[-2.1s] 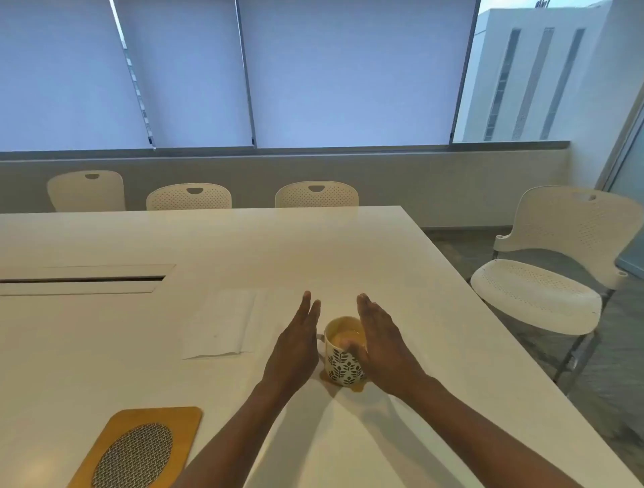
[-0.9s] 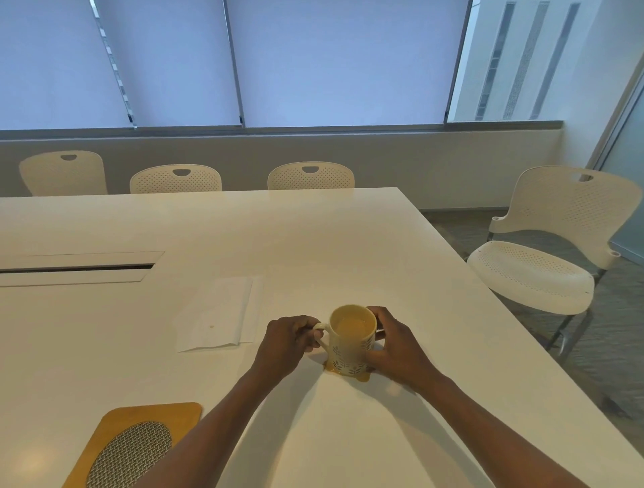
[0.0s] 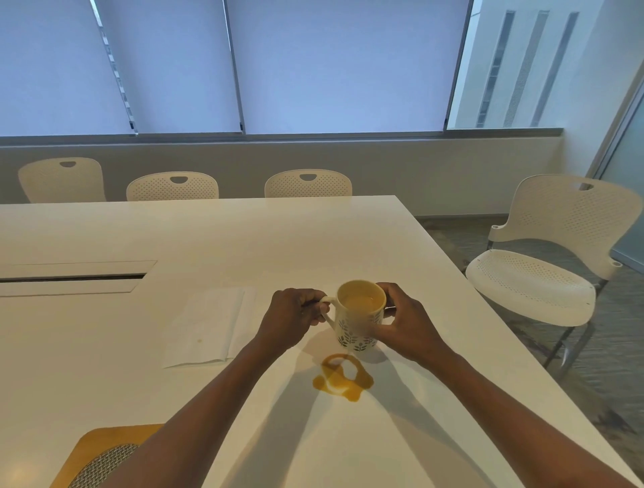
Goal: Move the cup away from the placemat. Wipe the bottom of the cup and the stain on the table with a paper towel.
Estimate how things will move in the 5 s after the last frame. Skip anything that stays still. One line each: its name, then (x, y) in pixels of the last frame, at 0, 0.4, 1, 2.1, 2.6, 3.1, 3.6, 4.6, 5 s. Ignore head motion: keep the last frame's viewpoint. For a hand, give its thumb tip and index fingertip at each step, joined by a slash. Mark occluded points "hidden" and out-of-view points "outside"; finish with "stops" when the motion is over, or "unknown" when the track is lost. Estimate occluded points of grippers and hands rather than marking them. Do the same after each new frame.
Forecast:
leaf-patterned mug: (358, 315) (372, 300) (384, 279) (386, 286) stops
left hand: (322, 304)/(328, 306) (337, 291)/(342, 294) (354, 275)/(358, 277) (359, 280)/(361, 282) (359, 285)/(360, 285) (347, 282)/(341, 266) (276, 304)/(270, 284) (217, 361)/(216, 328) (209, 350)/(212, 339)
right hand: (353, 327)/(369, 289) (368, 311)/(381, 276) (382, 288)/(392, 260) (385, 294)/(392, 269) (384, 293)/(394, 268) (359, 281)/(373, 249) (291, 307)/(297, 278) (229, 344)/(234, 320) (233, 344)/(235, 320)

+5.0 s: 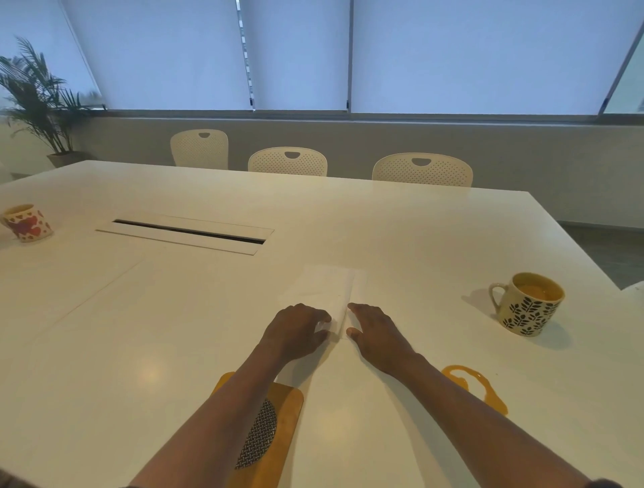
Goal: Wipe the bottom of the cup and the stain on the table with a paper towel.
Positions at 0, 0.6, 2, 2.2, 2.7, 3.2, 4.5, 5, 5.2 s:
white paper towel: (320, 293) (333, 299) (425, 284) (455, 279) (536, 300) (578, 349) (557, 327) stops
left hand: (327, 328)/(329, 317) (315, 282)/(316, 285) (456, 320)/(463, 313) (471, 315)/(474, 296) (525, 332)/(522, 298) (569, 338)/(572, 334) (505, 275)/(504, 300) (500, 280)/(502, 297) (501, 280)/(503, 296)
right hand: (350, 327)/(351, 303) (347, 323)/(362, 288) (458, 296)/(462, 286) (484, 299)/(488, 282) (539, 318)/(534, 305) (573, 353)/(595, 316) (583, 329)/(576, 315) (576, 328)/(570, 314) (575, 326)/(577, 314)

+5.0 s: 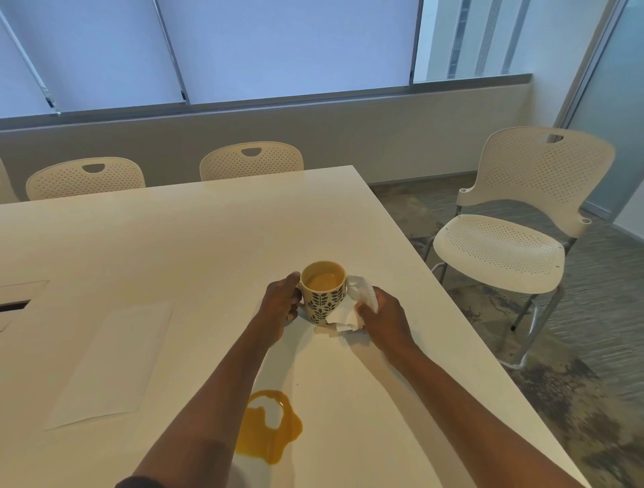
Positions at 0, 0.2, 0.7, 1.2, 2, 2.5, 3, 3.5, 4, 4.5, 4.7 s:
leaf-patterned mug: (323, 292) (323, 292) (323, 272) (320, 261) (313, 263) (315, 267) (306, 264) (312, 263) (305, 267) (307, 262) (306, 260)
white paper towel: (352, 305) (353, 305) (369, 296) (357, 275) (343, 273) (303, 310) (309, 318) (338, 294) (309, 311) (328, 307) (331, 303)
left hand: (297, 275)/(298, 294) (297, 274)/(298, 292) (295, 255)/(300, 268) (289, 246)/(296, 255) (281, 249)/(289, 256) (283, 249)/(288, 260) (273, 249)/(276, 257) (280, 249)/(284, 256) (271, 247)/(272, 263) (271, 249)/(271, 267) (270, 247)/(274, 262)
right hand: (362, 305)/(358, 292) (360, 303)/(363, 289) (379, 295)/(381, 283) (352, 284)/(348, 264) (319, 283)/(316, 267) (291, 298)/(282, 294) (304, 307)/(294, 306) (325, 285)/(328, 275) (305, 297)/(303, 285) (325, 302)/(329, 301) (326, 304)/(337, 290)

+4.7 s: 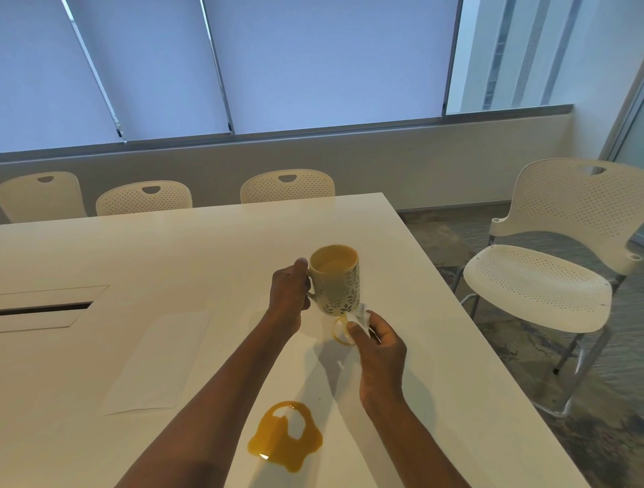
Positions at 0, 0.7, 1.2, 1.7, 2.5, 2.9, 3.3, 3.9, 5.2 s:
leaf-patterned mug: (334, 280) (336, 285) (345, 288) (334, 287) (305, 292) (304, 294) (298, 298) (296, 305) (345, 301)
white paper towel: (356, 321) (370, 287) (377, 293) (348, 319) (353, 347) (327, 351) (337, 325) (355, 332) (371, 329)
left hand: (302, 265)/(305, 279) (304, 269)/(304, 288) (311, 269)/(309, 289) (300, 277)/(303, 296) (270, 281)/(273, 299) (270, 282)/(273, 301) (265, 288)/(267, 305) (264, 294)/(265, 312) (318, 286)/(316, 302)
right hand: (351, 322)/(362, 309) (368, 286)/(375, 282) (380, 290)/(377, 279) (348, 318)/(357, 312) (363, 353)/(347, 350) (333, 358)/(321, 355) (348, 326)/(334, 321) (369, 353)/(347, 327) (393, 328)/(368, 300)

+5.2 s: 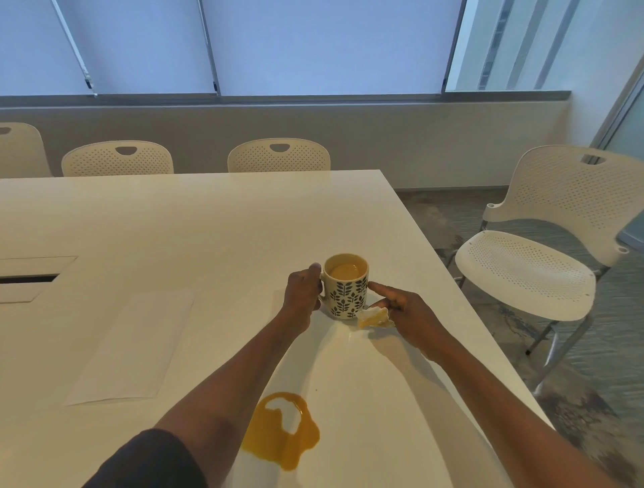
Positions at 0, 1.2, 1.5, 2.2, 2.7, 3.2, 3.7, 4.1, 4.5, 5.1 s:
white paper towel: (372, 317) (368, 326) (357, 335) (278, 383) (258, 451) (301, 435) (297, 400) (250, 461) (318, 475) (325, 415)
left hand: (317, 268)/(314, 286) (294, 292)/(294, 301) (241, 327)/(257, 319) (192, 415)/(215, 365) (183, 473)/(199, 409) (181, 476)/(199, 411) (178, 478)/(200, 410) (176, 482)/(197, 413) stops
right hand: (396, 316)/(371, 286) (394, 328)/(383, 298) (375, 345)/(356, 326) (291, 397)/(275, 375) (274, 452)/(249, 446) (322, 456)/(304, 448) (315, 415)/(305, 406) (288, 466)/(264, 463) (344, 480)/(327, 484) (339, 419)/(340, 413)

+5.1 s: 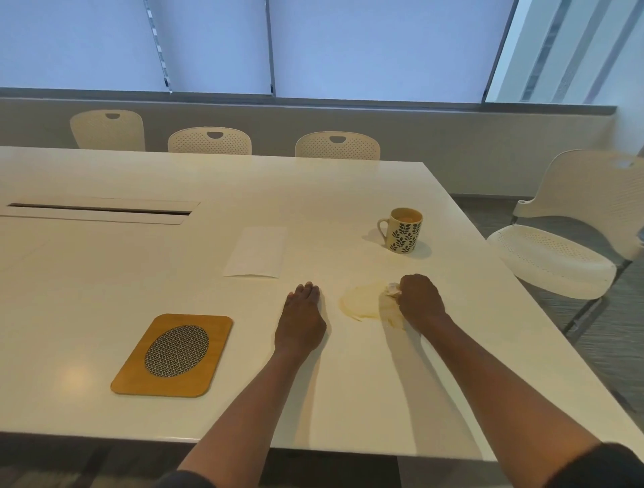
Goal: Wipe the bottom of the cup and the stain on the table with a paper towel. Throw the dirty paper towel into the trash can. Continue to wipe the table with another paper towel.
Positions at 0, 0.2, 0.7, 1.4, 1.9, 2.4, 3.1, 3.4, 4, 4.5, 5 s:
white paper towel: (393, 292) (368, 293) (363, 305) (536, 325) outside outside hidden hidden hidden hidden hidden
left hand: (306, 312)/(313, 281) (306, 312)/(313, 281) (307, 304)/(319, 289) (506, 328)/(527, 328) outside outside (624, 487)/(626, 487) outside/(620, 465) outside (562, 339)/(571, 313) (386, 317)/(392, 292)
right hand: (403, 292)/(402, 292) (374, 294)/(372, 292) (369, 311)/(366, 305) (549, 333)/(550, 322) outside outside outside outside outside (613, 342)/(594, 327) (437, 311)/(423, 298)

